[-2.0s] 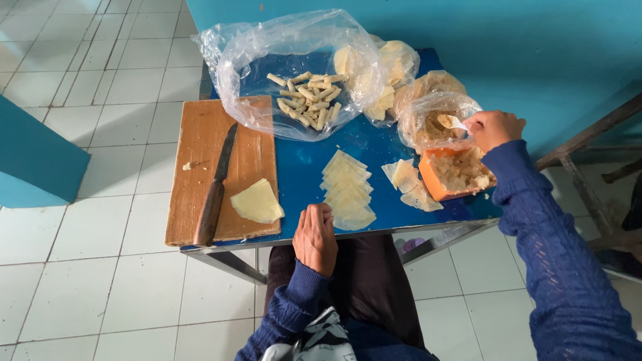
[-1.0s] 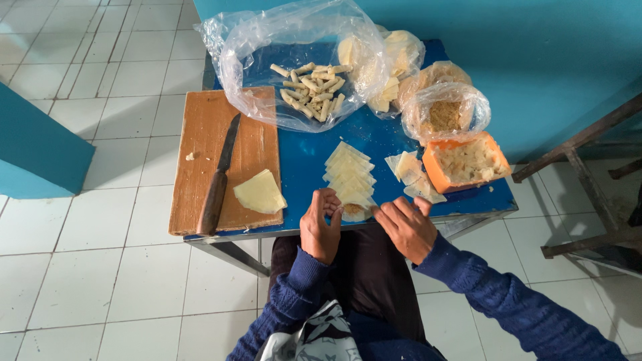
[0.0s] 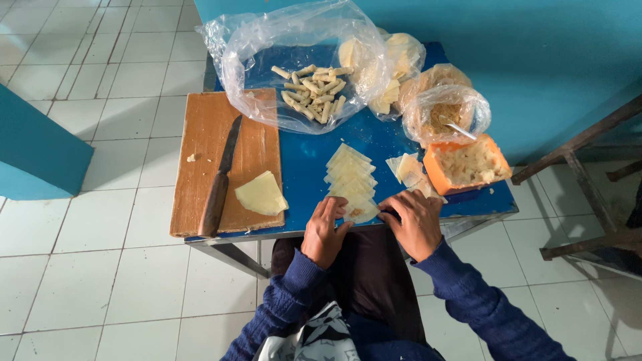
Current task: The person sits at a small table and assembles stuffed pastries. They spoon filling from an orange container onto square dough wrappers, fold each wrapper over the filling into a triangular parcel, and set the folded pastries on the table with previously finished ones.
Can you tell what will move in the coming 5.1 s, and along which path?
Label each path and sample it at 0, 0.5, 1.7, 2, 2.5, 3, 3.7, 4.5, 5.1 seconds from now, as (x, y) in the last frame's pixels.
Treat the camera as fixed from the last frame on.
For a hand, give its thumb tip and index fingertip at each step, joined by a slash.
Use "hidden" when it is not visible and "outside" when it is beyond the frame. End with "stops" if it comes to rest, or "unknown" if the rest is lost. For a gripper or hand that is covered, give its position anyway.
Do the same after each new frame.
thin dough wrapper: (360, 212) (355, 213) (351, 206) (351, 206) (349, 203) (346, 184) hidden hidden hidden
left hand: (351, 225)/(344, 202) (353, 225)/(347, 205) (348, 207)/(346, 202) (346, 200)/(345, 197) (346, 204)/(346, 196) (359, 230)/(353, 201) (368, 231)/(365, 200) (340, 212)/(337, 196) (337, 208)/(324, 194)
right hand: (380, 214)/(382, 207) (372, 216)/(368, 210) (358, 207)/(358, 203) (355, 204)/(357, 196) (367, 210)/(357, 195) (373, 185)/(346, 166) (409, 79)/(403, 67) (465, 89)/(466, 94) (444, 93)/(438, 96)

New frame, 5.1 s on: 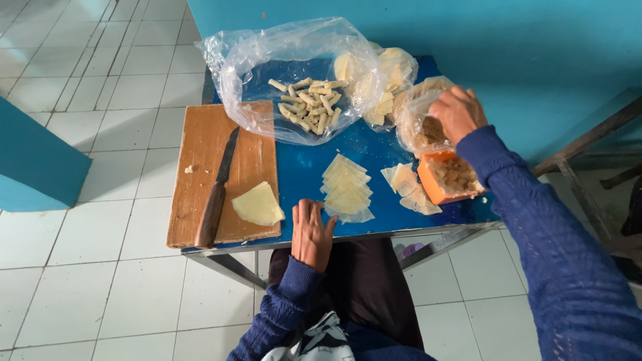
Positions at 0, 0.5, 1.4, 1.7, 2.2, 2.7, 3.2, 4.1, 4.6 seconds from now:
white plastic spoon: hidden (443, 130) (451, 132) (406, 161) (364, 211) (412, 163) (448, 136) stops
left hand: (334, 217)/(321, 204) (333, 216)/(326, 211) (334, 212)/(330, 211) (334, 212)/(329, 203) (339, 209)/(333, 194) (339, 208)/(338, 193) (349, 223)/(342, 198) (350, 223)/(344, 198) (351, 224)/(345, 203)
right hand: (437, 105)/(431, 108) (452, 125)/(451, 126) (466, 132)/(461, 129) (427, 167)/(420, 159) (382, 215)/(376, 208) (436, 180)/(429, 170) (403, 196)/(400, 195) (370, 210)/(377, 211) (366, 218)/(359, 210)

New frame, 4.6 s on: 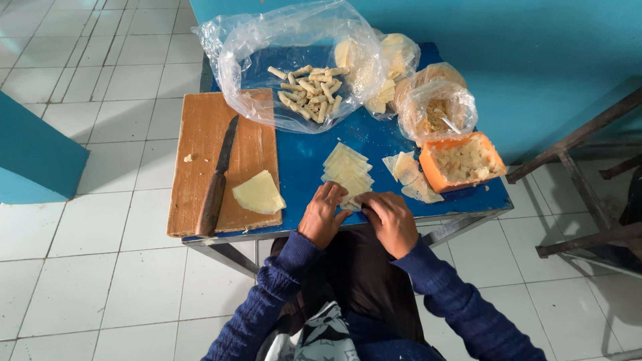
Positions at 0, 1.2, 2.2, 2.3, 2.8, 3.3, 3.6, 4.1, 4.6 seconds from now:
thin dough wrapper: (350, 203) (347, 197) (349, 177) (350, 176) (341, 106) hidden hidden hidden hidden
torn dough wrapper scrap: (405, 166) (405, 166) (405, 166) (405, 166) (405, 165) (405, 164) (391, 173) (356, 199) (397, 193)
left hand: (351, 214)/(346, 193) (344, 196)/(345, 192) (349, 213)/(351, 192) (352, 216)/(353, 192) (359, 222)/(362, 195) (352, 225)/(354, 200) (329, 204)/(329, 185) (345, 196)/(345, 196) (322, 205)/(323, 205)
right hand: (366, 208)/(360, 199) (353, 199)/(356, 194) (375, 184)/(350, 163) (376, 180)/(351, 156) (359, 114)/(358, 90) (408, 171)/(411, 173) (402, 166)/(402, 165) (365, 191)/(364, 191) (384, 186)/(392, 179)

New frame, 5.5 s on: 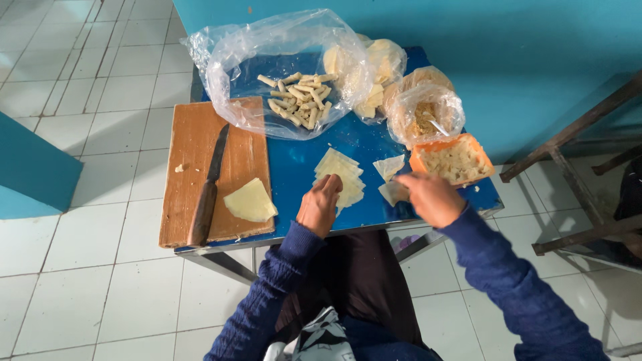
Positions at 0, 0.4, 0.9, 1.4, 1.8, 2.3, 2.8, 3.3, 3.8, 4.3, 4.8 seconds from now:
white plastic spoon: (437, 126) (435, 122) (434, 126) (401, 149) (359, 184) (371, 172) (386, 173) (364, 188) (362, 189) (355, 201) (444, 111)
left hand: (335, 195)/(337, 188) (333, 198)/(314, 191) (324, 200)/(316, 194) (328, 202)/(318, 189) (337, 207)/(337, 195) (348, 195)/(349, 183) (353, 188)/(359, 185) (332, 201)/(318, 197) (331, 201)/(325, 199) (321, 206)/(318, 204) (329, 199)/(329, 193)
right hand: (410, 185)/(399, 177) (432, 122)/(436, 115) (440, 121)/(439, 120) (425, 155)/(418, 147) (380, 185)/(372, 183) (393, 177)/(385, 176) (409, 180)/(400, 177) (383, 191)/(379, 188) (385, 188)/(380, 186) (383, 206)/(369, 195) (454, 118)/(455, 123)

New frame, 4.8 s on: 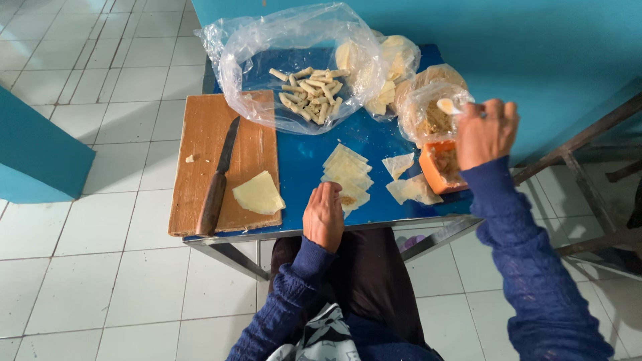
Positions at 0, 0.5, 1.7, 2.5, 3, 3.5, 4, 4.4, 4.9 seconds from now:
white plastic spoon: (456, 110) (456, 125) stops
thin dough wrapper: (352, 198) (350, 197) (348, 202) (347, 195) (350, 210) (352, 211) (352, 209) (355, 202) (350, 202)
left hand: (336, 195)/(336, 189) (349, 216)/(340, 191) (344, 209)/(343, 193) (338, 195)/(339, 193) (345, 221)/(344, 212) (347, 216)/(346, 210) (349, 214)/(346, 207) (348, 208)/(347, 199) (347, 210)/(346, 197)
right hand: (466, 118)/(467, 123) (371, 195)/(373, 190) (361, 210)/(357, 195) (355, 197)/(351, 189) (358, 218)/(358, 213) (357, 216)/(360, 208) (362, 212)/(361, 204) (370, 207)/(365, 199) (369, 207)/(356, 193)

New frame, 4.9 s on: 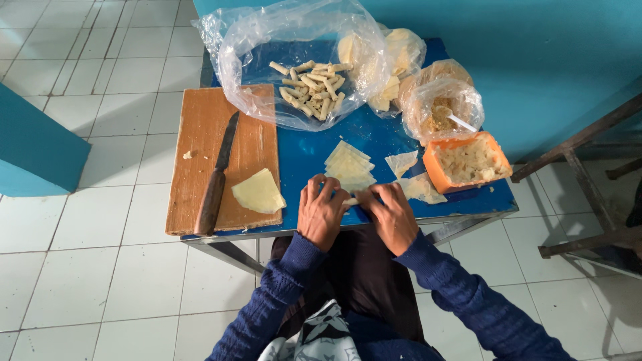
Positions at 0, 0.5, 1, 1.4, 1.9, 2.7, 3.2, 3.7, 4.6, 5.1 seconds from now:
white plastic spoon: (460, 121) (460, 121) (460, 121) (453, 117) (452, 118) (373, 163) (365, 179) (453, 117) (456, 123) (456, 123)
thin dough wrapper: (352, 201) (350, 192) (351, 186) (293, 61) stops
left hand: (348, 208)/(347, 194) (334, 199)/(333, 178) (341, 203)/(331, 172) (329, 184)/(319, 172) (332, 183)/(327, 179) (331, 183)/(324, 170) (332, 182)/(328, 164) (335, 183)/(323, 162) (340, 182)/(330, 160) (352, 198)/(346, 174)
right hand: (370, 205)/(357, 190) (365, 196)/(359, 185) (366, 179)/(354, 178) (449, 100)/(449, 102) (462, 113)/(460, 114) (394, 167)/(390, 161) (391, 182)/(378, 177) (468, 127)/(465, 124) (370, 180)/(369, 173) (372, 188)/(365, 178)

